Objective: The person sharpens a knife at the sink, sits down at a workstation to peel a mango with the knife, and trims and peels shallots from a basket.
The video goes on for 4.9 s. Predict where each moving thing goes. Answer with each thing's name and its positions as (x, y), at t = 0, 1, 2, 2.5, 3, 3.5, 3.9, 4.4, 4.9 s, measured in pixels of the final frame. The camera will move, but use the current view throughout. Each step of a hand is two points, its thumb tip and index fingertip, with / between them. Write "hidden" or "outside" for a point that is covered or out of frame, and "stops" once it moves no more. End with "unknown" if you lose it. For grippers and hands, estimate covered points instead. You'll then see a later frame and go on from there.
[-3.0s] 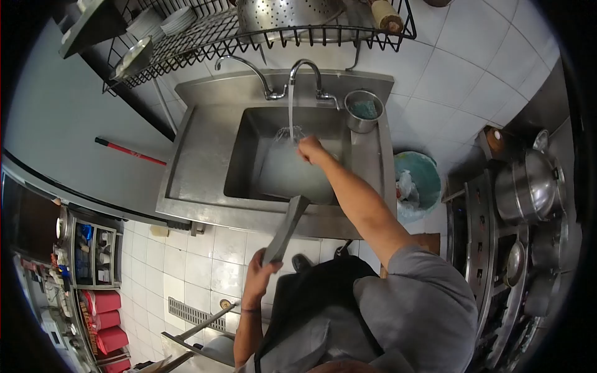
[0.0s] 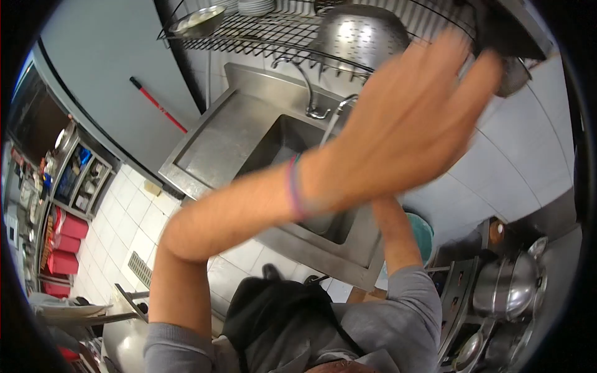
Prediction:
small metal knife: hidden (330, 177) (169, 250) (154, 232) (134, 230) (108, 233) (85, 240) (63, 263) (53, 291)
left hand: (448, 104)/(467, 61) (254, 333)/(254, 330) (183, 280)/(189, 281) (153, 240)/(157, 239) (133, 233)/(138, 231) (107, 238)/(109, 235) (85, 268)/(85, 264) (82, 287)/(86, 291) (52, 298)/(52, 294)
right hand: (353, 155)/(357, 156) (338, 177)/(337, 171) (175, 252)/(176, 255) (158, 233)/(159, 236) (135, 230)/(137, 233) (108, 232)/(110, 235) (86, 237)/(87, 239) (63, 258)/(64, 260) (54, 285)/(54, 285)

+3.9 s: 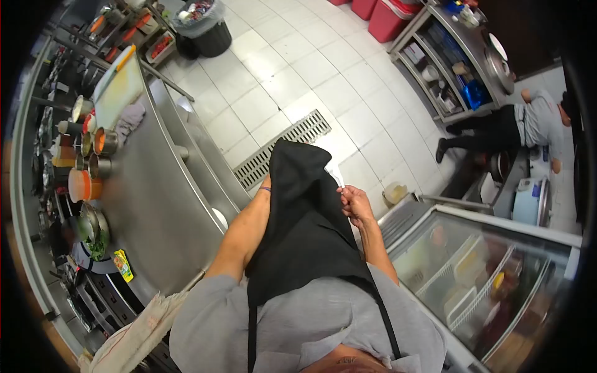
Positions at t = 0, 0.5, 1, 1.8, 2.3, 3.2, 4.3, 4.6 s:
small metal knife: (339, 181) (302, 81) (231, 23) outside outside outside (104, 23) (102, 33)
left hand: (287, 151)/(296, 156) (252, 118)/(248, 118) (211, 18)/(227, 16) outside outside outside (99, 25)/(97, 28) (96, 39)/(98, 40)
right hand: (344, 188)/(339, 191) (313, 89)/(309, 95) (248, 28)/(246, 34) outside outside/(164, 2) outside (109, 20)/(107, 22) (106, 30)/(105, 32)

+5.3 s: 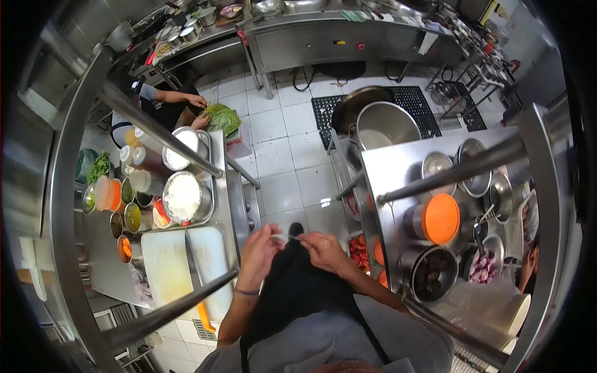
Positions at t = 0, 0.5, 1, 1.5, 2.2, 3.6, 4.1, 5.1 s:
small metal knife: (288, 237) (263, 178) (261, 123) (285, 63) (305, 19) (425, 38) (452, 60) (406, 70)
left hand: (264, 226)/(275, 227) (241, 175)/(242, 176) (254, 120)/(254, 122) (251, 59)/(251, 61) (301, 12)/(300, 15) (427, 34)/(426, 37) (455, 56)/(454, 58) (458, 88)/(456, 89)
right hand: (305, 242)/(300, 236) (293, 175)/(289, 171) (328, 118)/(330, 119) (305, 66)/(310, 68) (323, 70)/(332, 81) (422, 39)/(434, 43) (447, 60)/(453, 65) (398, 73)/(394, 73)

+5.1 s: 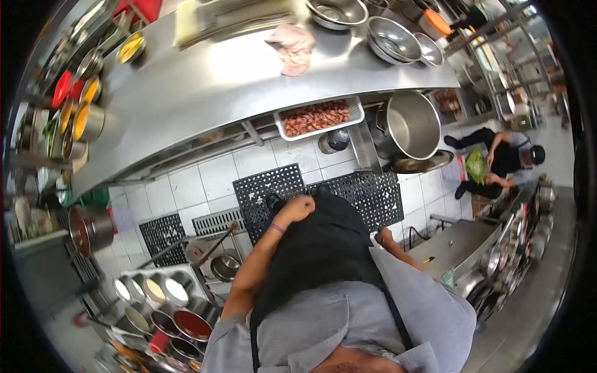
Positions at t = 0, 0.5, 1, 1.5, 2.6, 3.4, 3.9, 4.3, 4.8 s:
small metal knife: (381, 231) (387, 227) hidden hidden (330, 173) (316, 168) (347, 160) (348, 160) (347, 170)
left hand: (314, 207)/(313, 208) (319, 223)/(321, 223) (307, 253)/(310, 246) (328, 148)/(325, 143) (303, 224)/(304, 221) (306, 205)/(307, 200) (265, 188)/(260, 182) (268, 199)/(260, 192) (271, 195)/(262, 187)
right hand: (374, 234)/(377, 234) (372, 216)/(375, 218) (356, 175)/(356, 177) (344, 141)/(348, 132) (317, 171)/(315, 165) (326, 173)/(318, 168) (351, 168)/(345, 166) (348, 169)/(345, 169) (353, 178)/(354, 176)

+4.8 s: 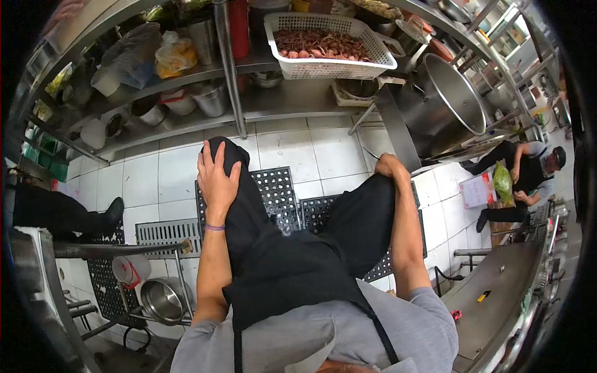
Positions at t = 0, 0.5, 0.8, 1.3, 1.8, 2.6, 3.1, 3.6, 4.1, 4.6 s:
small metal knife: (372, 155) (371, 154) (365, 142) (353, 122) (358, 115) (366, 103) (377, 104) (383, 95) (389, 100) (395, 100)
left hand: (236, 164)/(222, 144) (241, 159)/(228, 138) (247, 155)/(235, 134) (249, 153)/(238, 132) (251, 152)/(241, 130) (379, 107)/(377, 105) (458, 122)/(464, 116) (326, 44)/(331, 57) (324, 62)/(331, 63) (321, 61)/(327, 66)
right hand: (382, 167)/(383, 168) (378, 161)/(377, 157) (365, 126)/(363, 113) (358, 128)/(356, 128) (363, 123)/(362, 124) (370, 111)/(370, 109) (379, 111)/(379, 111) (383, 101)/(382, 103) (389, 106)/(389, 106) (394, 105)/(393, 106)

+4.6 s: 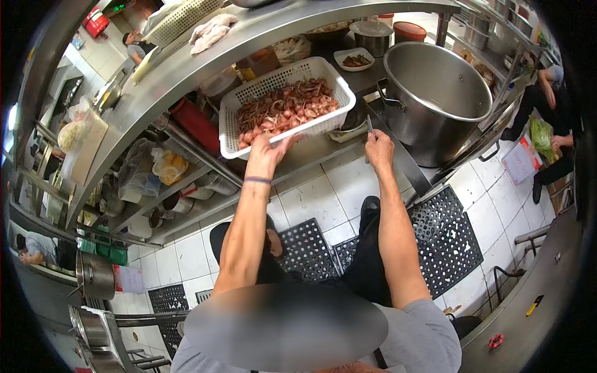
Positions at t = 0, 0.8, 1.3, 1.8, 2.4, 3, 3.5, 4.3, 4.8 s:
small metal knife: (370, 127) (376, 130) (365, 131) (364, 131) (364, 131) (334, 141) (334, 140) stops
white plastic basket of shallots: (285, 107) (300, 207) (297, 173) (290, 175) (288, 166) stops
left hand: (273, 130)/(286, 129) (284, 239)/(288, 230) (286, 202)/(288, 199) (288, 198)/(298, 197) (285, 187)/(294, 184) (290, 187)/(296, 185) (290, 188)/(292, 186) stops
right hand: (371, 134)/(372, 134) (377, 137)/(379, 135) (365, 137)/(367, 137) (371, 143)/(369, 140) (362, 138)/(362, 135) (338, 147)/(340, 145) (340, 146)/(341, 145) stops

